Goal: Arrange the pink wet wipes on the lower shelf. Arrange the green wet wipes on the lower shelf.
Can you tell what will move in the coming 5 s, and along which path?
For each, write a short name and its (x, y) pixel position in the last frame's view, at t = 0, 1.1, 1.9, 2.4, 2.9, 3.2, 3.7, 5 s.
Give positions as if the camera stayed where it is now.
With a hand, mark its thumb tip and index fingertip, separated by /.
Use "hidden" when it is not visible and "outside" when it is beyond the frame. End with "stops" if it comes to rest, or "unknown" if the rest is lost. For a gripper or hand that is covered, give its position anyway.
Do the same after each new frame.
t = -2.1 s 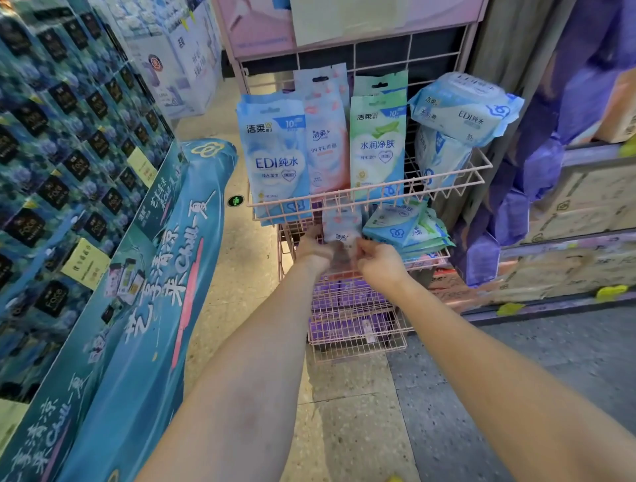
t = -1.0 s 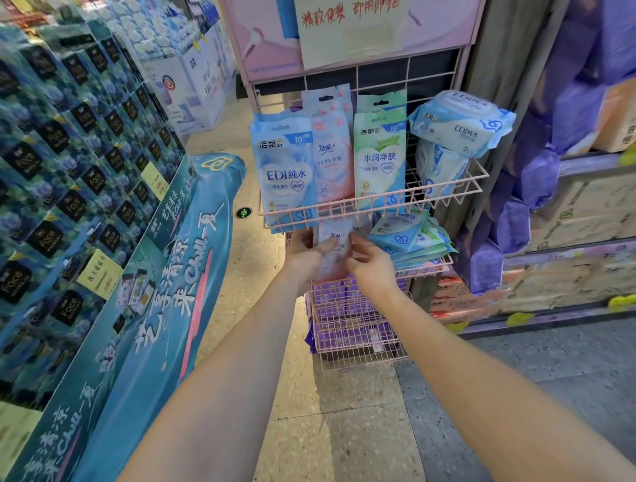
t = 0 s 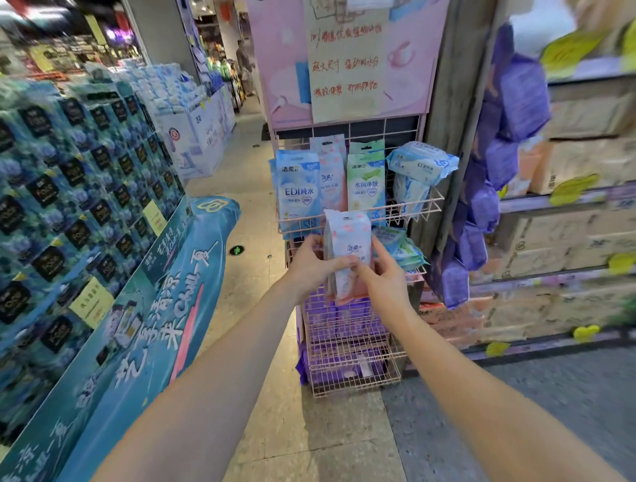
pink wet wipes packs: (349, 254) (341, 165) (333, 182) (332, 183) (336, 178) stops
bunch of green wet wipes packs: (401, 248) (401, 248) (401, 248) (401, 248) (401, 248) (401, 248) (399, 231) (407, 256)
left hand: (357, 257)/(332, 243) (326, 182)/(321, 168) (324, 186)/(306, 161) (327, 193)/(312, 177) (356, 252)/(346, 247) (365, 256)/(353, 257) (376, 250)/(365, 250) (386, 271)/(383, 276)
right hand: (352, 257)/(365, 229) (350, 179)/(355, 162) (341, 193)/(347, 182) (345, 194)/(354, 180) (380, 239)/(379, 228) (400, 258)/(401, 255) (396, 256)/(407, 263) (414, 287)/(406, 281)

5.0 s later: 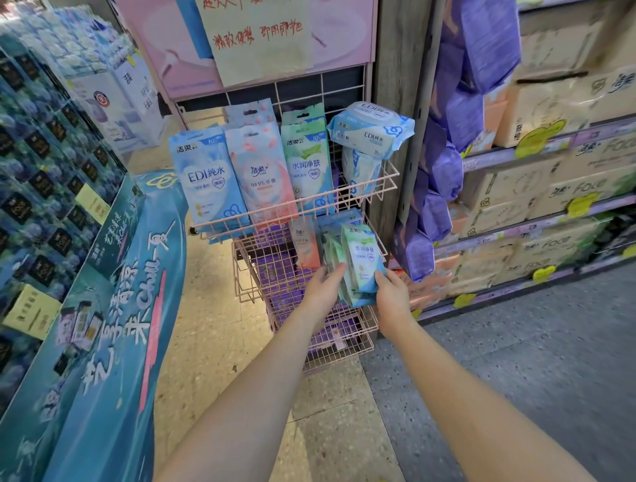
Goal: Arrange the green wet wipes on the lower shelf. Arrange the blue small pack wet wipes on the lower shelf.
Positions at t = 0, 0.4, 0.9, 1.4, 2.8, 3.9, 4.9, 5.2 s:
bunch of green wet wipes packs: (355, 263) (339, 278) (310, 297) (276, 306) (324, 135) (310, 142) (316, 149) (316, 149)
left hand: (342, 263)/(341, 266) (331, 273)/(313, 276) (313, 293)/(292, 283) (293, 287)/(279, 268) (323, 162)/(295, 142) (309, 163)/(278, 153) (306, 192)/(296, 200) (310, 251)/(306, 243)
right hand: (375, 275)/(366, 270) (356, 281)/(361, 275) (338, 294)/(345, 281) (315, 296)/(324, 277) (317, 165)/(335, 130) (326, 176)/(338, 167) (342, 195)/(342, 187) (323, 246)/(319, 233)

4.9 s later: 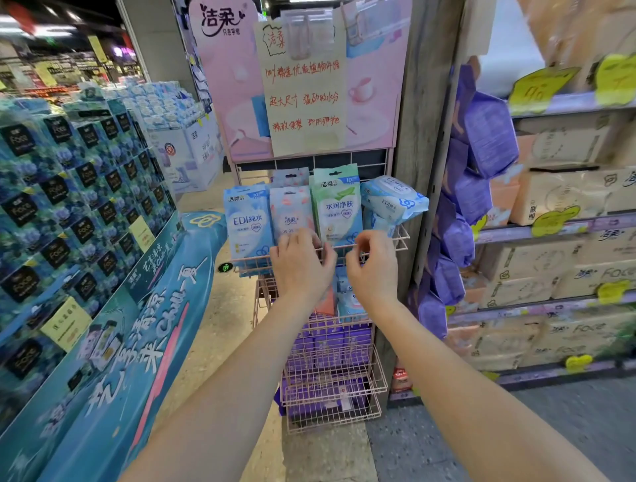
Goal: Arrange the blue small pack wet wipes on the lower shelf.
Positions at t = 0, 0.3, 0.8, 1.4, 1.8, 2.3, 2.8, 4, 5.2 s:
pink wet wipes pack: (326, 303) (324, 296) (322, 288) (319, 285) (316, 293) (312, 307) (310, 236) (291, 224) (303, 229)
left hand: (327, 243)/(318, 248) (325, 295)/(321, 288) (319, 297)/(314, 287) (325, 284)/(311, 282) (312, 302)/(306, 290) (311, 314)/(293, 303) (296, 245)/(287, 240) (283, 225)/(269, 230) (296, 215)/(267, 212)
right hand: (357, 249)/(357, 242) (337, 292)/(334, 281) (333, 296)/(335, 288) (327, 290)/(330, 281) (323, 301)/(330, 293) (327, 310)/(329, 305) (325, 238)/(330, 237) (351, 214)/(351, 208) (380, 219)/(427, 195)

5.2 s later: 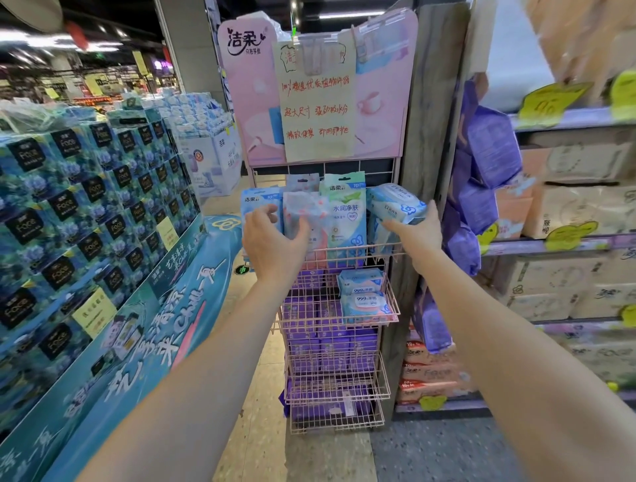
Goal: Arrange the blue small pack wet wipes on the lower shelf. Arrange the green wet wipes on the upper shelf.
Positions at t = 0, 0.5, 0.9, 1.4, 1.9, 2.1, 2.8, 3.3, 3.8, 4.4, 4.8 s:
small blue EDI wipes pack: (396, 205) (410, 222) (405, 249) (360, 269) (335, 288) (335, 280) (363, 295) (332, 328) (290, 329) (252, 318) (236, 323)
small blue EDI wipes pack: (382, 237) (382, 237) (382, 237) (382, 237) (383, 220) (383, 220) (408, 261) (366, 296) (334, 302) (300, 295) (284, 296)
left hand: (302, 215)/(276, 212) (378, 257)/(373, 263) (398, 239)/(387, 248) (355, 267)/(339, 264) (329, 286)/(313, 285) (327, 278)/(312, 276) (355, 291)/(339, 289) (327, 325)/(313, 321) (287, 325)/(274, 323) (245, 313)/(242, 314) (226, 320)/(226, 321)
right hand: (384, 224)/(431, 202) (407, 241)/(439, 222) (422, 278)/(438, 237) (409, 246)/(401, 222) (369, 236)/(389, 228) (386, 227)/(387, 227) (433, 257)/(416, 248) (377, 292)/(383, 280) (340, 306)/(347, 299) (310, 295)/(318, 291) (292, 295)/(302, 290)

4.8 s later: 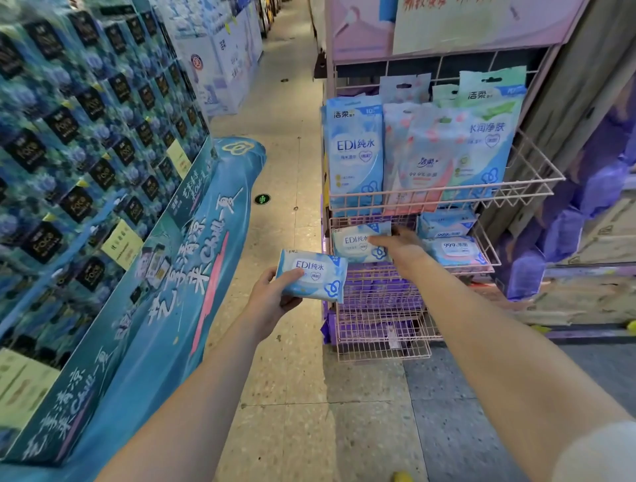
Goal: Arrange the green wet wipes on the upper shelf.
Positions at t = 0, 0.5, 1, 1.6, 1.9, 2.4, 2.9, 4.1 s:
small blue EDI wipes pack: (312, 275) (327, 270) (339, 270) (345, 263) (359, 253) (368, 253) (367, 257) (371, 251)
small blue EDI wipes pack: (361, 242) (362, 243) (364, 228) stops
left hand: (302, 273)/(295, 271) (313, 264)/(300, 262) (323, 262)/(306, 257) (330, 256)/(309, 253) (344, 244)/(322, 247) (341, 250)/(333, 247) (340, 256)/(341, 253) (436, 251)/(413, 245)
right hand: (367, 241)/(375, 234) (368, 245)/(379, 228) (374, 236)/(385, 219) (381, 232)/(391, 229) (363, 232)/(367, 231) (373, 248)/(379, 243) (380, 259)/(383, 248) (464, 244)/(462, 238)

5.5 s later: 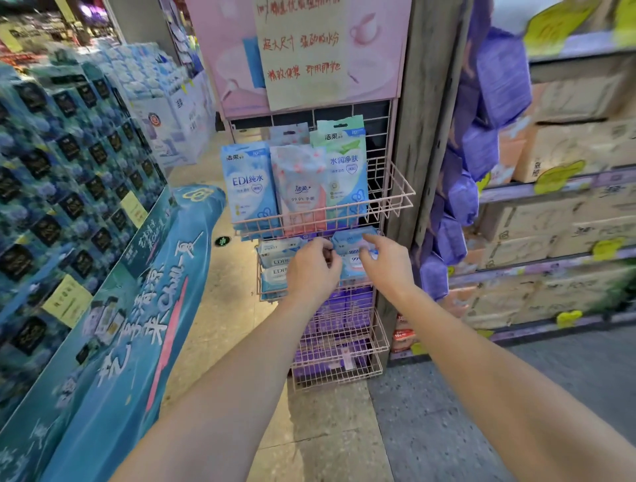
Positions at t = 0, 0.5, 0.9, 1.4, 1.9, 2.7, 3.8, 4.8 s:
bunch of green wet wipes packs: (344, 169) (344, 169) (341, 164) (338, 166) (340, 167) (358, 139) (380, 158) (383, 162)
green hanging wet wipes packs: hidden hidden hidden hidden hidden (354, 132) (375, 145) (369, 129)
left hand: (335, 251)/(332, 247) (317, 210)/(310, 204) (341, 197)/(328, 172) (333, 186)/(321, 168) (329, 181)/(322, 165) (347, 148)/(324, 130) (375, 181)/(352, 149) (385, 173)/(353, 135)
right hand: (363, 248)/(365, 235) (357, 181)/(367, 162) (343, 182)/(349, 162) (339, 183)/(336, 178) (333, 179)/(343, 158) (348, 154)/(356, 128) (375, 181)/(369, 156) (389, 176)/(378, 133)

